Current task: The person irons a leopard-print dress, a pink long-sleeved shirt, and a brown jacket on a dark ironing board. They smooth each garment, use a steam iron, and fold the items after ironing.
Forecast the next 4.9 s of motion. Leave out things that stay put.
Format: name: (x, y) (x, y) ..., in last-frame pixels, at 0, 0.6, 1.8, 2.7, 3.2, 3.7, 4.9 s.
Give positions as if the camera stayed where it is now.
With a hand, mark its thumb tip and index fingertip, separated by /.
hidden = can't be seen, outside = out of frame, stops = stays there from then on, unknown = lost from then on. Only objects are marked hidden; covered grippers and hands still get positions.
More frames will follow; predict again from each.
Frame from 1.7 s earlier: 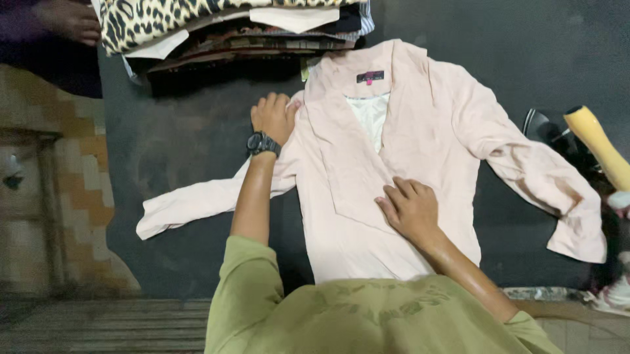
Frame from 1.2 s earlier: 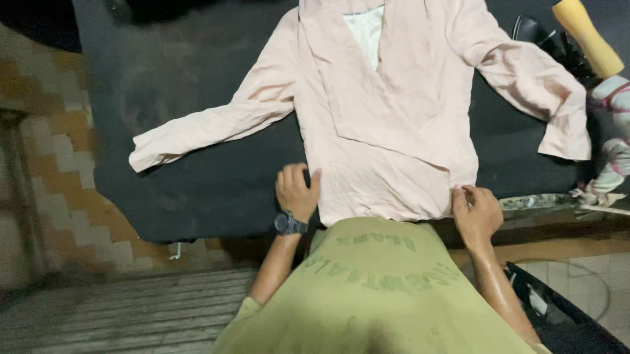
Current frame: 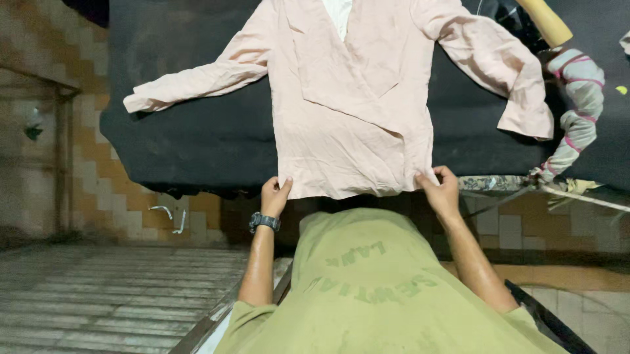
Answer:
pink long-sleeved shirt: (352, 84) (356, 96) (357, 86) (367, 84) (364, 80) (362, 83) (358, 84)
left hand: (292, 177)/(287, 186) (294, 194)/(285, 200) outside outside outside outside (231, 57)/(264, 64)
right hand: (417, 173)/(424, 171) (418, 203)/(431, 198) outside (403, 2)/(411, 3) outside/(410, 2) (371, 20)/outside (378, 107)/(376, 89)

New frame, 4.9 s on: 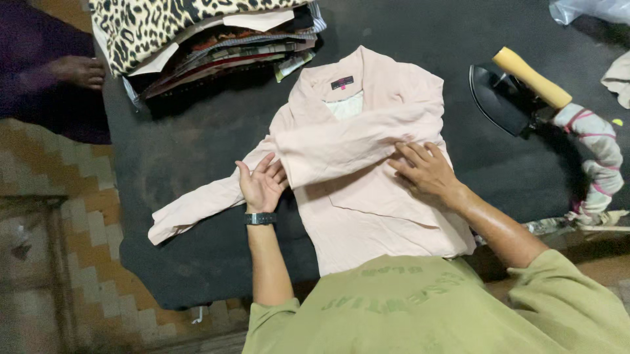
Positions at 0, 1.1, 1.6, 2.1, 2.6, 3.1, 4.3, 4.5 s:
steam iron with wooden handle: (514, 93) (514, 93) (487, 91) (361, 55) (326, 74) (403, 82) (401, 105) (416, 104)
left hand: (242, 162)/(273, 158) (278, 154)/(255, 143) (286, 168)/(271, 159) (278, 178)/(271, 172) (279, 178)/(271, 176) (280, 169)/(278, 171) (279, 171)/(277, 173) (292, 149)/(288, 150)
right hand: (397, 180)/(391, 165) (401, 134)/(401, 109) (496, 91)/(517, 85) (369, 53)/(378, 43) (336, 80)/(338, 60) (410, 76)/(424, 70) (407, 104)/(416, 93) (423, 113)/(441, 93)

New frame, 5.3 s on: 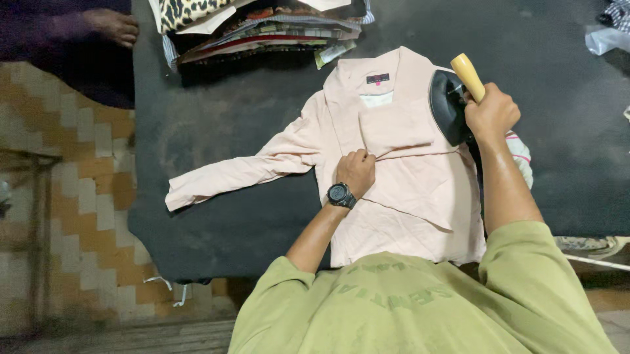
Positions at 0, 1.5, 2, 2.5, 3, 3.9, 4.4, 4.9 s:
steam iron with wooden handle: (457, 98) (424, 134) (533, 92) (541, 101) (541, 101) (541, 101) (527, 105) (326, 118)
left hand: (371, 162)/(371, 163) (301, 101)/(297, 107) (213, 181)/(203, 189) (319, 134)/(320, 118) (307, 125)/(307, 117) (302, 112)/(298, 111) (332, 174)/(321, 169) (330, 177)/(322, 177)
right hand: (470, 94)/(484, 93) (436, 150)/(438, 132) (521, 94)/(551, 73) (496, 107)/(461, 109) (477, 125)/(476, 127) (473, 121)/(492, 112) (522, 115)/(538, 109) (330, 111)/(294, 92)

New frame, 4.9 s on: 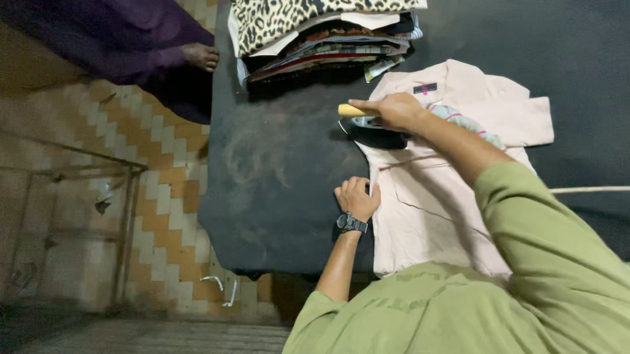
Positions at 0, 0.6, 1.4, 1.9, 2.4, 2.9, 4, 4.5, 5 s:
pink long-sleeved shirt: (443, 172) (451, 176) (443, 171) (444, 168) (451, 169) (448, 169) (448, 169) (446, 172) (455, 182)
steam iron with wooden handle: (374, 126) (430, 128) (564, 118) (622, 115) (622, 115) (546, 116) (609, 109) (574, 131) (401, 193)
left hand: (377, 184)/(369, 184) (369, 187)/(363, 183) (367, 189)/(361, 186) (378, 175)/(369, 171) (411, 138)/(402, 123) (348, 194)/(338, 187) (373, 256)/(360, 247) (374, 250)/(362, 246) (369, 243)/(362, 244)
right hand: (378, 121)/(346, 104) (443, 144)/(413, 114) (567, 129)/(578, 76) (524, 143)/(538, 141) (497, 139)/(504, 129) (543, 122)/(564, 99) (613, 109)/outside (576, 136)/(594, 122) (396, 199)/(371, 172)

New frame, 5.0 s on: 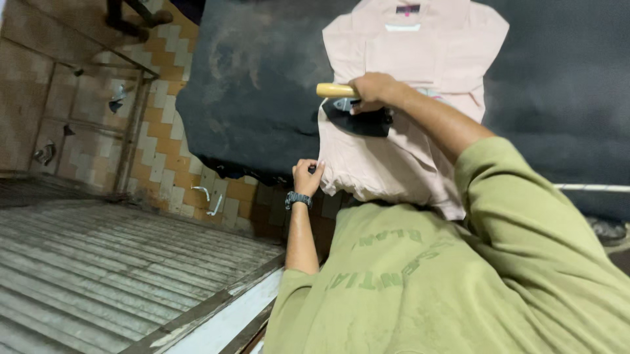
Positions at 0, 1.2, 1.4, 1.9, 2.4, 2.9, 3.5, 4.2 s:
pink long-sleeved shirt: (408, 108) (404, 103) (404, 102) (413, 60) (415, 56) (414, 51) (412, 78) (404, 80)
steam iron with wooden handle: (354, 108) (603, 97) (603, 97) (603, 97) (603, 97) (603, 97) (603, 97) (423, 5)
left hand: (326, 160)/(319, 161) (332, 184)/(329, 190) (329, 192)/(322, 184) (325, 24)/(337, 30) (338, 46)/(329, 43) (331, 95)/(329, 99) (327, 125)/(325, 127) (329, 127)/(327, 128)
right hand: (352, 116)/(337, 87) (453, 205)/(464, 201) (451, 205)/(462, 197) (531, 29)/(520, 28) (497, 61)/(509, 59) (486, 105)/(491, 106) (604, 113)/outside (437, 11)/(446, 0)

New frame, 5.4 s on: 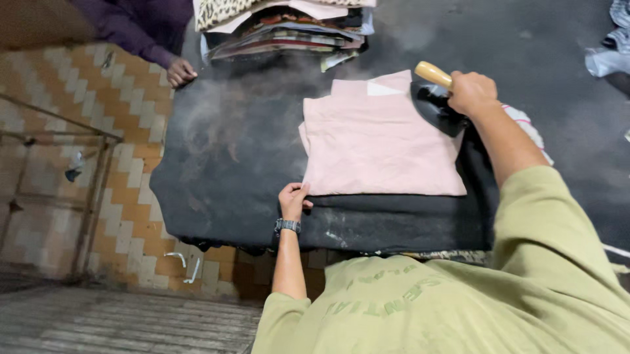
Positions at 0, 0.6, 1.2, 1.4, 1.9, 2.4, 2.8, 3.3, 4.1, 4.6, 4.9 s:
pink long-sleeved shirt: (382, 141) (379, 141) (382, 143) (384, 141) (377, 155) (383, 143) (388, 143) (392, 133) (382, 129) (383, 144) (382, 148)
steam iron with wooden handle: (438, 98) (430, 185) (312, 113) (317, 131) (364, 128) (398, 190) (517, 143) (536, 128) stops
left hand: (309, 181)/(306, 184) (307, 181)/(304, 181) (308, 186)/(305, 188) (310, 191)/(308, 192) (298, 184)/(285, 175) (320, 183)/(305, 168) (313, 193)/(304, 192) (316, 151)/(315, 152) (330, 176)/(334, 163) (341, 157)/(334, 146) (345, 101)/(335, 92)
right hand: (450, 97)/(454, 85) (442, 179)/(439, 168) (320, 100)/(318, 95) (332, 129)/(327, 123) (378, 129)/(369, 115) (417, 192)/(414, 184) (520, 137)/(549, 135) (324, 165)/(322, 147) (452, 150)/(437, 138) (440, 146)/(448, 134) (414, 99)/(419, 91)

